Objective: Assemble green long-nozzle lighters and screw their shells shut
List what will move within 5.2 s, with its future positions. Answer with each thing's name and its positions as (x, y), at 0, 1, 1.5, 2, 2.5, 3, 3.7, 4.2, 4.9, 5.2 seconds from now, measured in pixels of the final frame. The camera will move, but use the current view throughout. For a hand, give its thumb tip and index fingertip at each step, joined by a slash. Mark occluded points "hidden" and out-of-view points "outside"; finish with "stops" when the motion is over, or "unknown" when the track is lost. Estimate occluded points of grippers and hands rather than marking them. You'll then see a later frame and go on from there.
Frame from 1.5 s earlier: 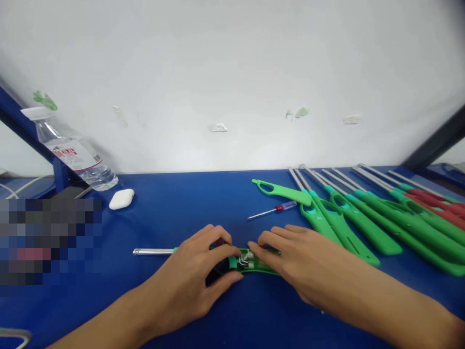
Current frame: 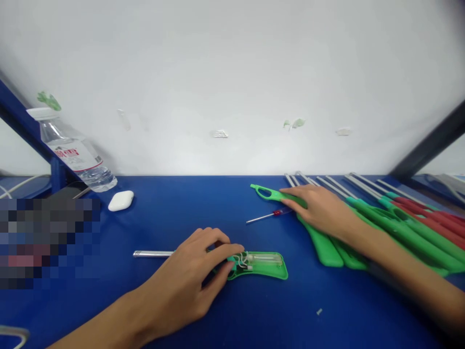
green long-nozzle lighter: (238, 263) (237, 266) (237, 265) (236, 263) (235, 263) (236, 264) (238, 251) (254, 233) (256, 254) (256, 261)
green lighter shell cover: (282, 196) (248, 245) (244, 262) (242, 262) (241, 261) (242, 263) (245, 249) (260, 230) (265, 253) (269, 262)
left hand: (228, 260)/(249, 252) (185, 208)/(197, 220) (204, 232)/(213, 239) (216, 254)/(223, 257) (216, 250)/(221, 257) (214, 253)/(217, 260) (228, 249)/(233, 243) (206, 223)/(211, 205) (217, 246)/(227, 236) (214, 250)/(229, 243)
right hand: (284, 199)/(279, 191) (263, 260)/(248, 244) (259, 273)/(245, 259) (257, 273)/(245, 256) (256, 272)/(243, 257) (255, 275)/(243, 264) (250, 259)/(252, 259) (257, 235)/(274, 256) (257, 251)/(260, 266) (255, 246)/(260, 267)

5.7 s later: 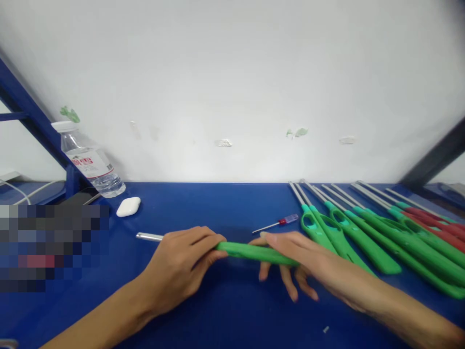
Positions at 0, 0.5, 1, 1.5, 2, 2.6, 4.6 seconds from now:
green long-nozzle lighter: (246, 251) (234, 248) (230, 256) (228, 239) (227, 240) (229, 247) (231, 252)
green lighter shell cover: (254, 251) (244, 248) (242, 257) (241, 237) (241, 238) (241, 246) (243, 252)
tiny silver screw: (325, 330) (325, 330) (325, 330) (325, 330) (307, 297) (334, 301) hidden
left hand: (224, 249)/(229, 247) (225, 261)/(233, 230) (221, 263)/(234, 235) (216, 247)/(227, 228) (219, 249)/(228, 227) (222, 253)/(229, 231) (223, 258)/(232, 234)
right hand: (259, 238)/(247, 255) (259, 247)/(256, 251) (298, 230)/(298, 233) (323, 310)/(316, 318) (313, 297)/(311, 300) (326, 290)/(323, 294) unknown

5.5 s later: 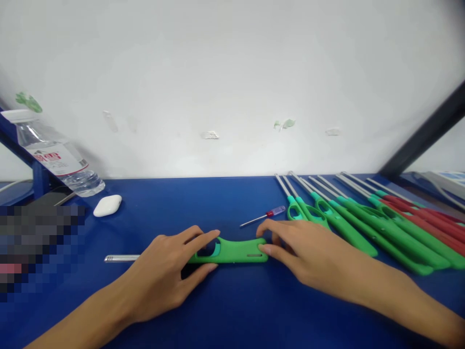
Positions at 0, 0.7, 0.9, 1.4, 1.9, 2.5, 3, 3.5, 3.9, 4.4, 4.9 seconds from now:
small screwdriver with red and purple handle: (267, 214) (267, 214) (267, 214) (267, 214) (267, 214) (267, 214) (262, 207) (277, 222) (271, 229) (272, 232) (276, 236)
tiny silver screw: (261, 243) (263, 248) (264, 250) (263, 249) (262, 253) (262, 253) (262, 253) (262, 253) (260, 250) stops
right hand: (265, 245)/(264, 247) (264, 252)/(265, 257) (264, 257)/(264, 258) (265, 253)/(264, 257) (262, 250)/(265, 258) (276, 211)/(270, 206) (270, 210)/(267, 207) (280, 208)/(268, 188) (280, 221)/(259, 202) (276, 227)/(259, 215) (266, 237)/(276, 235)

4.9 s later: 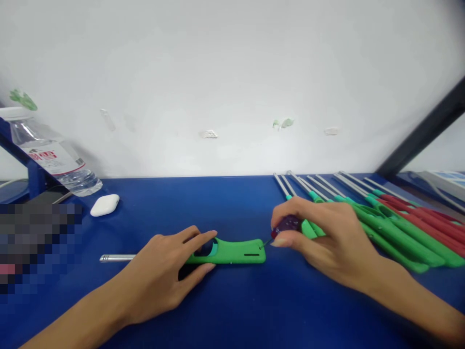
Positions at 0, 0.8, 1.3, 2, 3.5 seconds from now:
small screwdriver with red and purple handle: (274, 235) (269, 236) (272, 234) (279, 232) (256, 203)
right hand: (264, 235)/(274, 233) (268, 222)/(273, 231) (285, 203)/(265, 231) (271, 223)/(277, 223) (240, 264)/(235, 231)

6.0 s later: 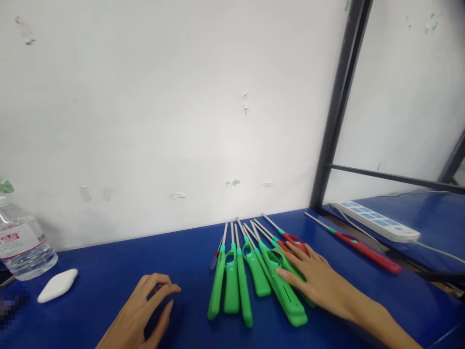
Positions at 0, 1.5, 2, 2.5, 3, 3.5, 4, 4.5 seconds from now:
green long-nozzle lighter: (282, 286) (295, 274) stops
small screwdriver with red and purple handle: (217, 252) (217, 252) (189, 246) (161, 257) (183, 253) (190, 264) (211, 269) (209, 271)
green long-nozzle lighter: (218, 276) (218, 276) (218, 276) (218, 276) (218, 276) (218, 276) (199, 285) (187, 272)
green long-nozzle lighter: (242, 279) (236, 263) (240, 323) stops
left hand: (171, 300)/(180, 287) (284, 309)/(280, 267) (187, 257)/(187, 247) (170, 270)/(168, 259) (186, 261)/(187, 253) (194, 274)/(201, 270) (206, 328)/(208, 280) (175, 281)/(189, 257)
right hand: (281, 270)/(278, 249) (302, 251)/(294, 242) (294, 209)/(294, 205) unknown

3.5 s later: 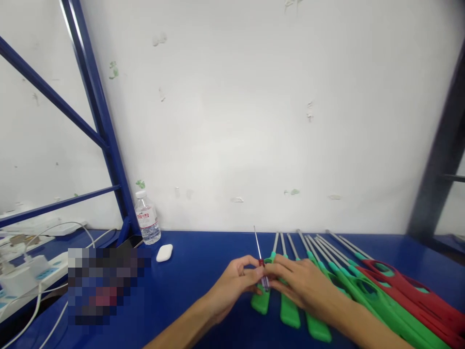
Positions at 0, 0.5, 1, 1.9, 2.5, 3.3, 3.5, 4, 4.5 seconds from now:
small screwdriver with red and purple handle: (261, 260) (287, 268) (282, 270) (281, 266) (287, 268) (290, 268) (289, 266) (274, 302) (274, 302)
green long-nozzle lighter: (262, 294) (265, 283) (252, 267) (251, 285) (249, 281) (254, 289) (251, 287) (246, 278) (268, 259)
left hand: (266, 270)/(270, 269) (278, 324)/(274, 280) (245, 272)/(254, 254) (255, 294)/(258, 285) (252, 289)/(251, 277) (259, 285)/(252, 296) (258, 292)/(254, 284) (251, 283)/(249, 271) (254, 276)/(247, 264)
right hand: (271, 279)/(263, 273) (289, 268)/(278, 263) (281, 269)/(273, 267) (278, 266)/(270, 259) (280, 254)/(277, 256) (291, 249)/(285, 243) (292, 247)/(288, 241) (272, 274)/(269, 266) (289, 238)/(285, 254)

